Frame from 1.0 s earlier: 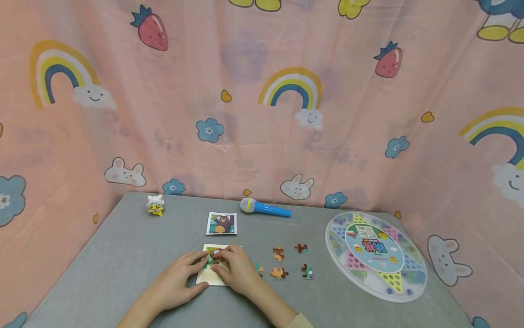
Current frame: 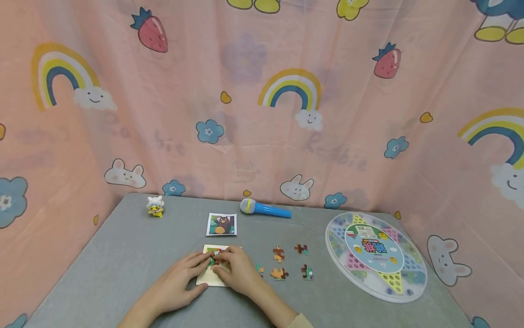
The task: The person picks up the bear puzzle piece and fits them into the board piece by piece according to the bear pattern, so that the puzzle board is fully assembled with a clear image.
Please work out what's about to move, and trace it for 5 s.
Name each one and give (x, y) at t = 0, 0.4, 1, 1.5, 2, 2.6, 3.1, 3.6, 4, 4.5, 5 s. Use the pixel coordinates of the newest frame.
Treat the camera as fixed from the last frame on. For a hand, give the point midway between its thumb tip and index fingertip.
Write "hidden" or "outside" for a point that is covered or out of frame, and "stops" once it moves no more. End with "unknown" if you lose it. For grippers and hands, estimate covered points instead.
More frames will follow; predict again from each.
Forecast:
brown and orange bear chest puzzle piece: (278, 254) (278, 254) (278, 254) (278, 254) (278, 255) (278, 252) (279, 250) (280, 241) (278, 234) (269, 235) (245, 244)
right hand: (221, 262) (229, 250) (277, 235) (292, 240) (287, 252) (288, 250) (288, 249) (290, 239) (288, 234) (278, 235) (256, 243)

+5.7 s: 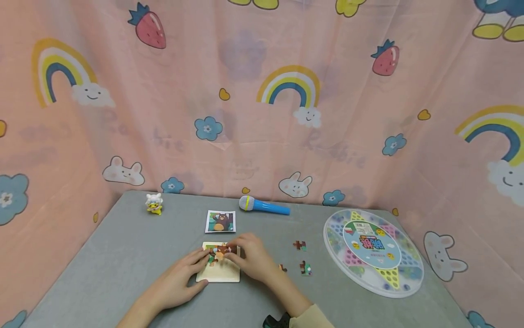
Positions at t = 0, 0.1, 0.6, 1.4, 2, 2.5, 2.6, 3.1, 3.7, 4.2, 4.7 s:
right hand: (233, 251) (230, 254) (229, 260) (230, 259) (230, 259) (240, 248) (247, 243) (294, 232) (309, 237) (310, 242) (310, 244)

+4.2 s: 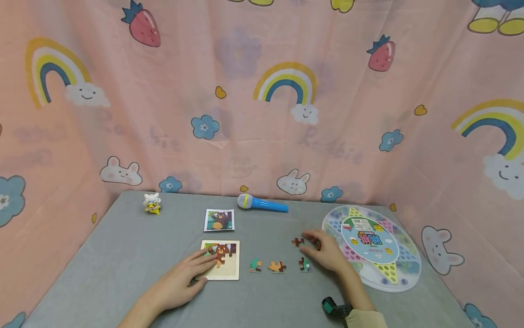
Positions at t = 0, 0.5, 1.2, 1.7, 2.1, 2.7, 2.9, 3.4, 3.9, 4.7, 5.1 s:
dark brown puzzle piece: (298, 241) (298, 242) (298, 241) (300, 235) (300, 230) (284, 233) (276, 235) (255, 239) (238, 240) (231, 259) (230, 258)
right hand: (308, 239) (308, 241) (308, 241) (311, 235) (310, 231) (294, 234) (287, 237) (266, 240) (249, 240) (241, 258) (240, 258)

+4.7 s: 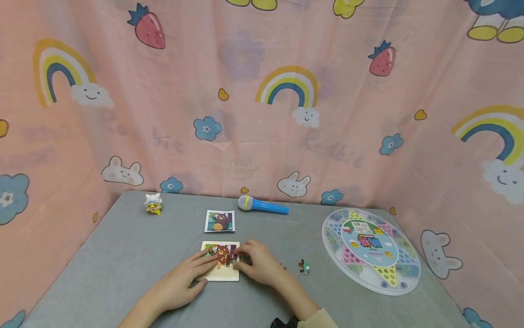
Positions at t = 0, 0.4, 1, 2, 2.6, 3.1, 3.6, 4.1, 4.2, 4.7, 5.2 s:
right hand: (241, 259) (240, 259) (240, 259) (240, 259) (246, 251) (264, 249) (269, 262) stops

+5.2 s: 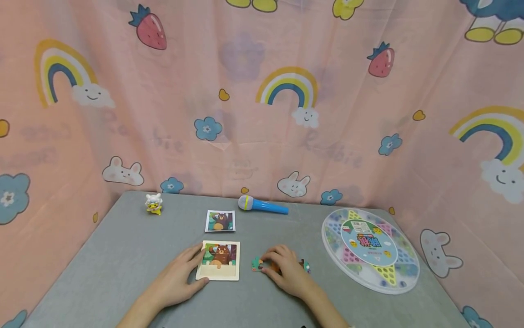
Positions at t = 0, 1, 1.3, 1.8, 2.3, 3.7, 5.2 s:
teal green corner puzzle piece: (257, 264) (245, 254) (233, 251) (214, 256) (208, 264) (207, 270) (205, 271)
right hand: (268, 264) (257, 254) (245, 252) (227, 257) (221, 266) (218, 271) (250, 251)

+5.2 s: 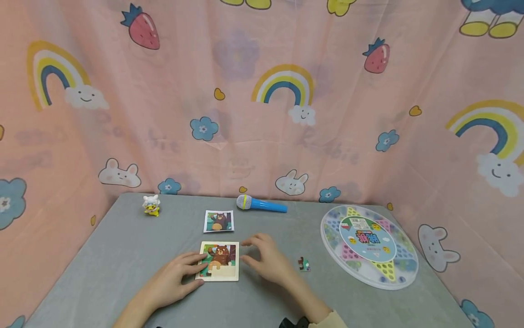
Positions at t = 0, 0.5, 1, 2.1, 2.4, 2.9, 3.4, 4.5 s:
orange bear belly puzzle piece with brown tab: (277, 267) (277, 267) (277, 267) (276, 267) (277, 265) (275, 263) (276, 261) (271, 247)
right hand: (249, 250) (283, 243) (287, 250) (285, 265) (285, 265) (285, 263) (285, 260) (280, 247)

